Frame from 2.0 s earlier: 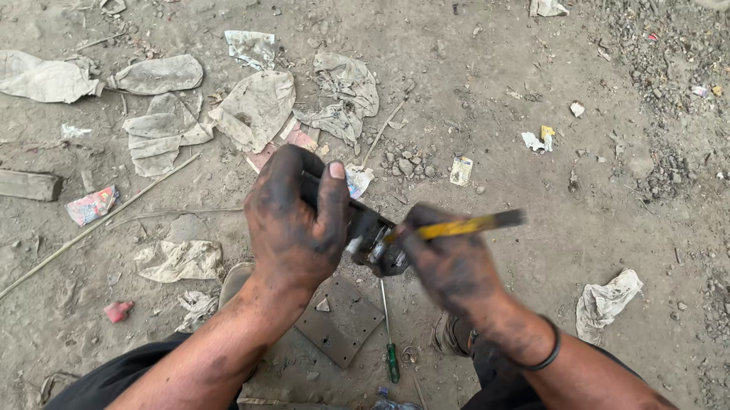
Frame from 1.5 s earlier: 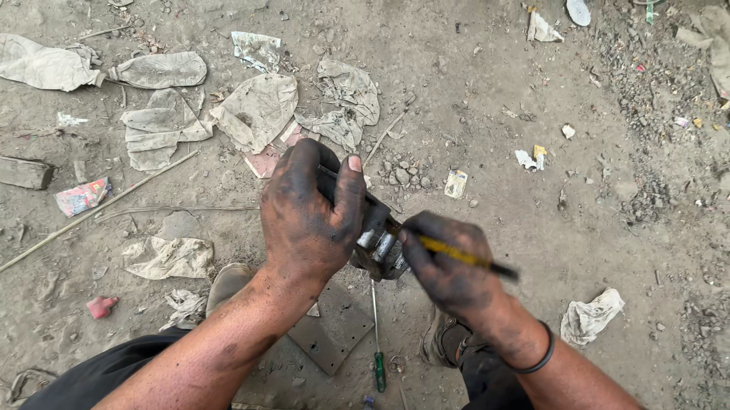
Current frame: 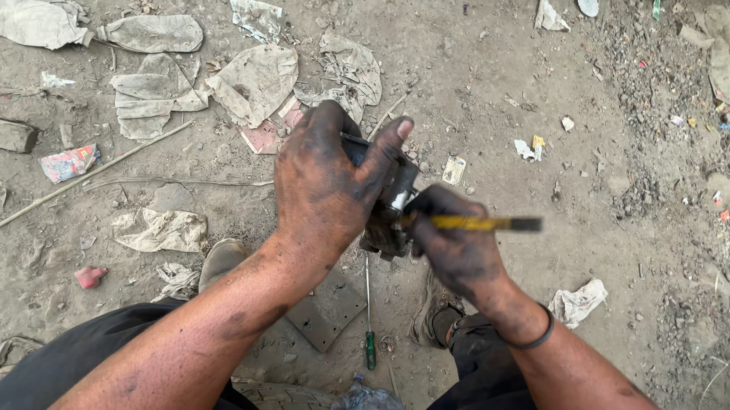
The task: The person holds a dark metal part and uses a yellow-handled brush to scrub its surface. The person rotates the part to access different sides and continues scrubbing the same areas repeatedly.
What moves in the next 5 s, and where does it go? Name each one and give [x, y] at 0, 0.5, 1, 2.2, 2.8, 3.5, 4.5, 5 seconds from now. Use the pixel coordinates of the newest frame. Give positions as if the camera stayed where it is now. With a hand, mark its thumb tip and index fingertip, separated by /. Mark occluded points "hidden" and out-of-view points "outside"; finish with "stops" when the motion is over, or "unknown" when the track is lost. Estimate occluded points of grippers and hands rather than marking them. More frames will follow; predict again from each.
dark metal leaf spring assembly: [390, 199] [393, 193] [396, 204] [397, 202] [389, 201] [388, 203] [386, 197] [374, 193]
yellow blade tool with dark tip: [472, 223] [455, 243] [488, 210] [486, 196] [499, 195] [487, 209] [484, 207] [484, 195]
left hand: [409, 133]/[356, 148] [396, 127]/[351, 149] [405, 133]/[356, 153] [410, 136]/[357, 152] [384, 123]/[348, 149] [385, 122]/[344, 153] [383, 117]/[342, 148] [362, 110]/[332, 143]
right hand: [413, 212]/[411, 222] [407, 216]/[404, 223] [426, 201]/[425, 204] [438, 191]/[440, 197] [432, 189]/[425, 185] [426, 195]/[421, 191] [417, 192]/[415, 194] [432, 186]/[426, 188]

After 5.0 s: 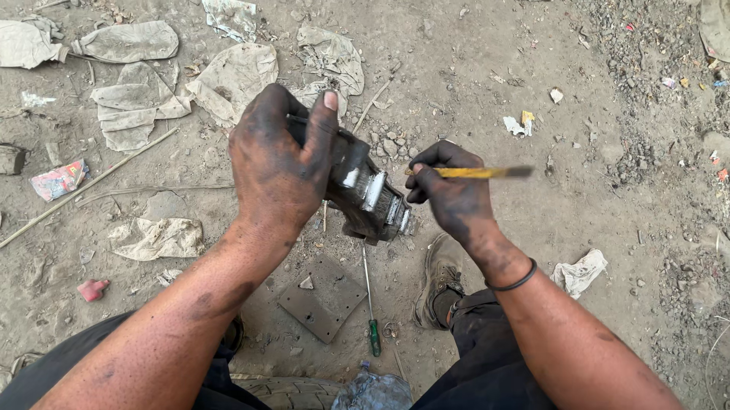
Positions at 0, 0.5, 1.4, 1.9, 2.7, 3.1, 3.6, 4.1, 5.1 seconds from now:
dark metal leaf spring assembly: [352, 181] [353, 173] [340, 171] [324, 174] [336, 181] [334, 171] [338, 176] [337, 172] [331, 168]
yellow blade tool with dark tip: [469, 173] [444, 193] hidden hidden hidden hidden [429, 189] [418, 185] [423, 192]
left hand: [331, 98]/[306, 134] [321, 89]/[300, 127] [285, 89]/[273, 123] [257, 100]/[259, 124] [273, 108]/[272, 129] [272, 102]/[272, 126] [279, 103]/[273, 129] [272, 101]/[274, 126] [268, 93]/[268, 118]
right hand: [416, 168]/[411, 171] [394, 175]/[397, 165] [385, 192]/[382, 189] [374, 198]/[369, 200] [389, 188]/[380, 188] [370, 222]/[367, 210] [395, 179]/[389, 167] [380, 178]/[372, 179] [384, 183]/[370, 176]

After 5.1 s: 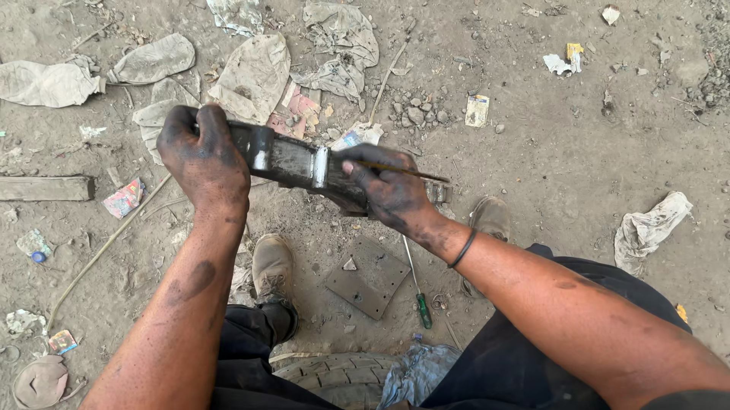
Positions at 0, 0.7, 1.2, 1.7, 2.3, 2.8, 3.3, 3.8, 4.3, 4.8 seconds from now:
dark metal leaf spring assembly: [297, 163] [297, 164] [293, 161] [301, 166] [296, 164] [300, 165] [302, 164] [303, 166] [361, 186] [362, 180]
yellow blade tool with dark tip: [395, 170] [390, 179] [392, 172] [399, 168] [394, 169] [406, 140] [413, 136] [392, 155] [483, 132] [481, 166]
left hand: [208, 108]/[218, 131] [208, 109]/[219, 132] [202, 107]/[213, 134] [213, 112]/[221, 136] [207, 109]/[217, 134] [211, 112]/[218, 135] [211, 110]/[220, 135] [216, 111]/[225, 134] [306, 91]/[306, 87] [321, 92]/[332, 97]
right hand: [346, 169]/[334, 164] [341, 181]/[333, 173] [348, 168]/[335, 160] [349, 164]/[338, 154] [349, 171]/[337, 165] [362, 156]/[355, 151] [358, 151]/[351, 168] [344, 172]/[342, 188] [401, 154]/[397, 143] [398, 178]/[397, 171]

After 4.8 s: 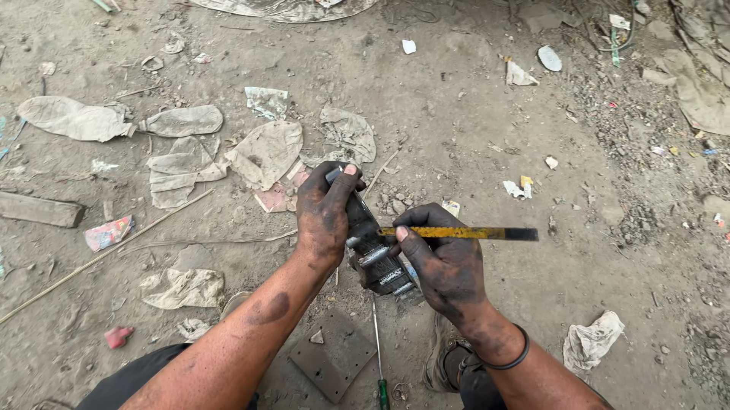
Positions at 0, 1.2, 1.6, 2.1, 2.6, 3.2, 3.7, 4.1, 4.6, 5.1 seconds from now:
yellow blade tool with dark tip: [459, 232] [490, 200] [498, 198] [467, 204] [442, 221] [453, 216] [436, 228] [484, 209] [484, 206] [447, 220]
left hand: [352, 170]/[355, 176] [339, 163]/[346, 174] [330, 164]/[337, 171] [327, 162]/[335, 168] [330, 168]/[337, 175] [320, 163]/[328, 165] [321, 171]/[329, 174] [326, 166]/[334, 175] [318, 166]/[328, 176] [313, 164]/[325, 168]
right hand: [401, 234]/[399, 230] [419, 207]/[419, 215] [414, 197]/[413, 210] [390, 209]/[399, 230] [381, 207]/[388, 226] [379, 216]/[382, 236] [370, 221]/[381, 244] [396, 196]/[398, 227] [400, 199]/[394, 222] [373, 219]/[377, 240]

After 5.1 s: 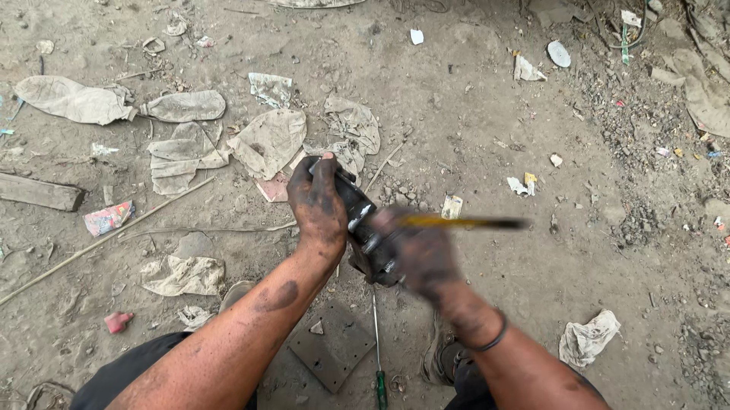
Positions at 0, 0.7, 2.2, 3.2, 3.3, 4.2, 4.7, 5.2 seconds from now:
dark metal leaf spring assembly: [363, 223] [367, 230] [380, 224] [400, 218] [403, 220] stops
yellow blade tool with dark tip: [454, 222] [451, 218] [498, 204] [505, 198] [515, 192] [499, 189] [496, 208] [504, 193]
left hand: [324, 156]/[333, 162] [335, 160]/[343, 169] [343, 154]/[342, 168] [395, 162]/[392, 172] [398, 163]/[393, 173] [391, 161]/[389, 175] stops
right hand: [381, 215]/[381, 238] [384, 210]/[396, 243] [424, 205]/[407, 210] [431, 212]/[432, 221] [438, 204]/[441, 223] [434, 204]/[439, 234] [432, 206]/[434, 227] [435, 212]/[436, 236]

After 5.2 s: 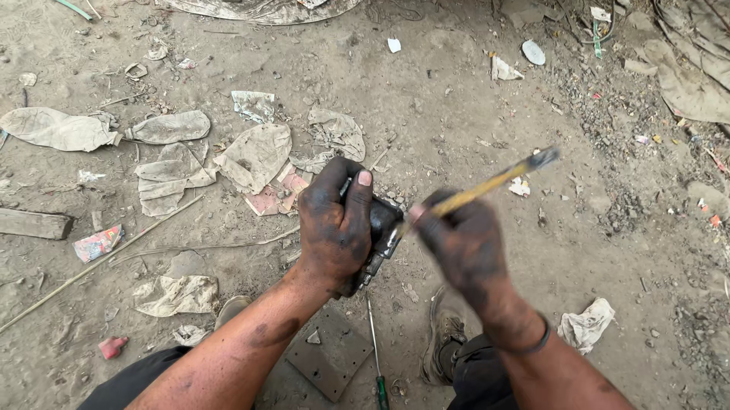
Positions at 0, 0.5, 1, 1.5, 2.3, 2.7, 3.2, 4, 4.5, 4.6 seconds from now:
yellow blade tool with dark tip: [478, 190] [481, 183] [483, 188] [491, 208] [501, 184] [493, 182] [490, 168] [488, 200] [491, 189] [481, 216]
right hand: [413, 214]/[417, 237] [412, 206]/[418, 234] [418, 201]/[423, 237] [421, 200]/[424, 233] [427, 195]/[430, 214] [422, 191]/[425, 223] [422, 195]/[424, 221] [411, 198]/[416, 226] [403, 208]/[407, 229] [404, 215]/[407, 239]

